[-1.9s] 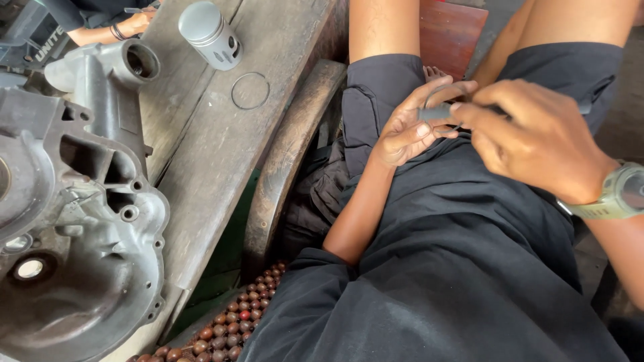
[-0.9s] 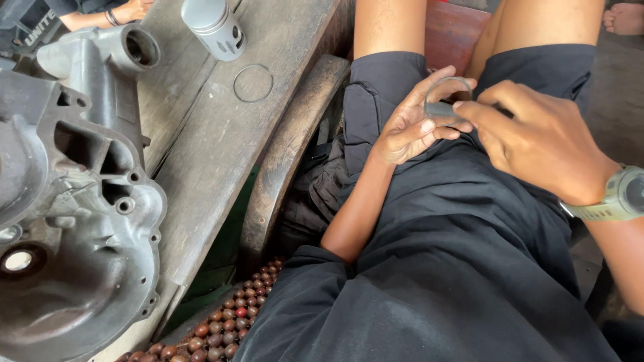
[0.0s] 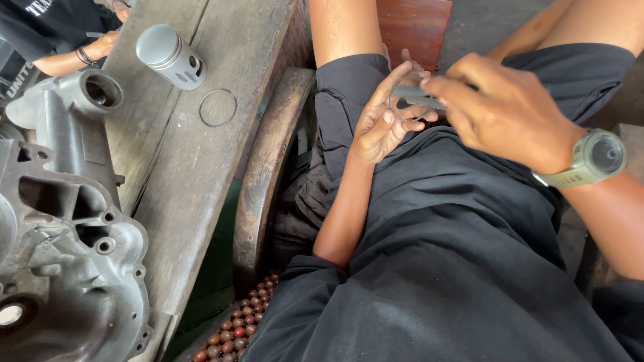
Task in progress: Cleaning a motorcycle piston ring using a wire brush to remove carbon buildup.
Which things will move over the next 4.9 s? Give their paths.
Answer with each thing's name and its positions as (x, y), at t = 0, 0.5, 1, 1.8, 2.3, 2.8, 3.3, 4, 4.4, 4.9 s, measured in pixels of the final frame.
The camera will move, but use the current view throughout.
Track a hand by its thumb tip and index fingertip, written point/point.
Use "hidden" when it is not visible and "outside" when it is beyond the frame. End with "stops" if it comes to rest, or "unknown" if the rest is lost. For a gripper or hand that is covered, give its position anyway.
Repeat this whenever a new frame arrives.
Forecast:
thin metal piston ring: (411, 97) (412, 99) (414, 100) (413, 95) (413, 96) (411, 97) (408, 97) (410, 98) (409, 105) (416, 111)
small gray wire brush: (465, 96) (469, 92) (462, 98) (470, 90) (469, 89) (462, 96) (473, 83) (469, 85) (450, 108) (472, 110)
left hand: (393, 113)/(407, 66) (397, 117)/(408, 68) (400, 117)/(410, 71) (393, 113)/(403, 70) (393, 112)/(403, 72) (398, 116)/(407, 68) (397, 118)/(400, 70) (404, 121)/(405, 67) (393, 119)/(405, 74) (400, 129)/(419, 82)
right hand: (454, 94)/(431, 83) (463, 87)/(434, 83) (448, 97)/(423, 98) (455, 95)/(428, 84) (456, 93)/(428, 81) (451, 99)/(423, 93) (463, 84)/(436, 74) (459, 85)/(434, 74) (437, 106)/(420, 88) (477, 119)/(459, 97)

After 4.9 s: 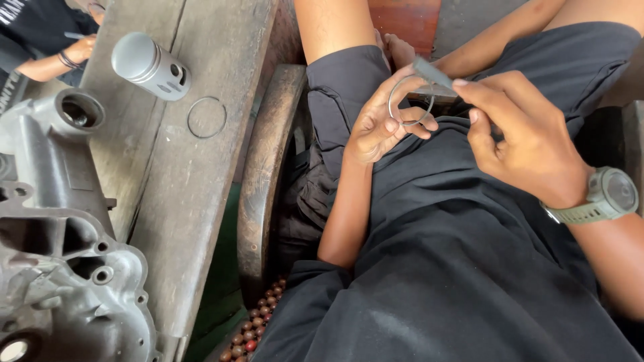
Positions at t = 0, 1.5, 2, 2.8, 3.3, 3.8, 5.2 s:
thin metal piston ring: (412, 101) (382, 86) (408, 89) (415, 96) (411, 99) (411, 102) (405, 98)
small gray wire brush: (473, 98) (471, 94) (473, 87) (467, 95) (463, 99) (457, 107) (456, 107)
left hand: (396, 122)/(412, 68) (363, 110)/(379, 75) (401, 116)/(399, 53) (418, 125)/(411, 66) (411, 129)/(406, 71) (413, 133)/(408, 74) (396, 131)/(367, 51)
right hand: (479, 108)/(459, 85) (486, 99)/(469, 83) (489, 93)/(471, 79) (482, 103)/(462, 89) (480, 105)/(460, 93) (474, 113)/(454, 102) (471, 115)/(453, 101)

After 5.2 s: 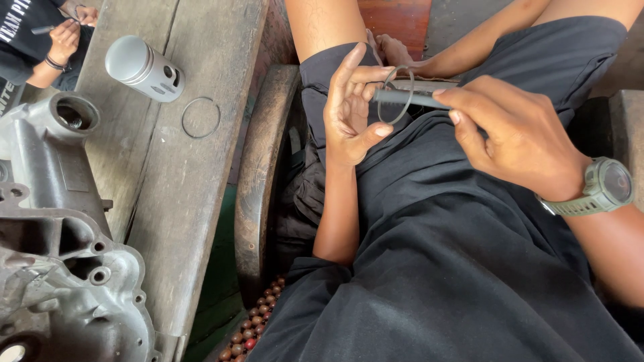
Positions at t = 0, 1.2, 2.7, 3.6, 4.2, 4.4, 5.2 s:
thin metal piston ring: (395, 95) (392, 111) (410, 90) (401, 91) (407, 105) (407, 106) (403, 102)
small gray wire brush: (445, 103) (437, 124) (448, 108) (449, 114) (451, 111) (460, 98) (450, 111)
left hand: (387, 126)/(358, 49) (377, 136)/(363, 68) (395, 122)/(375, 47) (386, 122)/(367, 42) (394, 135)/(368, 46) (393, 136)/(365, 46) (392, 135)/(363, 47)
right hand: (460, 110)/(442, 96) (448, 131)/(430, 118) (457, 112)/(446, 97) (456, 121)/(445, 106) (463, 115)/(450, 105) (473, 105)/(464, 90) (462, 116)/(448, 103)

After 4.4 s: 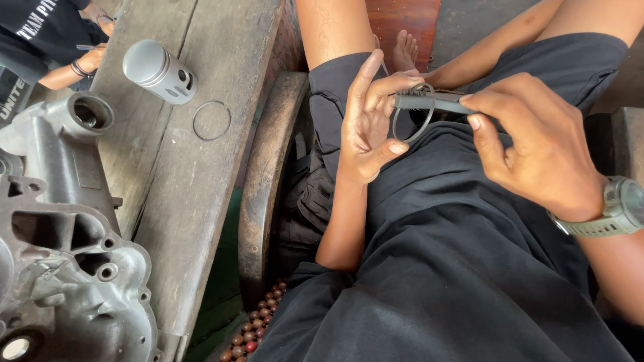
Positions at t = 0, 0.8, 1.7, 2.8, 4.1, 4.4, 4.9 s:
thin metal piston ring: (414, 114) (410, 110) (416, 102) (404, 99) (409, 103) (409, 106) (417, 109)
small gray wire brush: (465, 108) (455, 120) (456, 110) (467, 100) (448, 114) (462, 106) (467, 99)
left hand: (400, 142)/(375, 56) (398, 141)/(373, 57) (415, 127)/(373, 58) (422, 116)/(366, 74) (430, 115)/(400, 73) (431, 115)/(409, 74) (432, 135)/(416, 77)
right hand: (477, 114)/(469, 100) (466, 125)/(453, 112) (467, 117)/(457, 105) (479, 108)/(474, 88) (475, 121)/(434, 115) (491, 109)/(457, 100) (490, 105)/(465, 96)

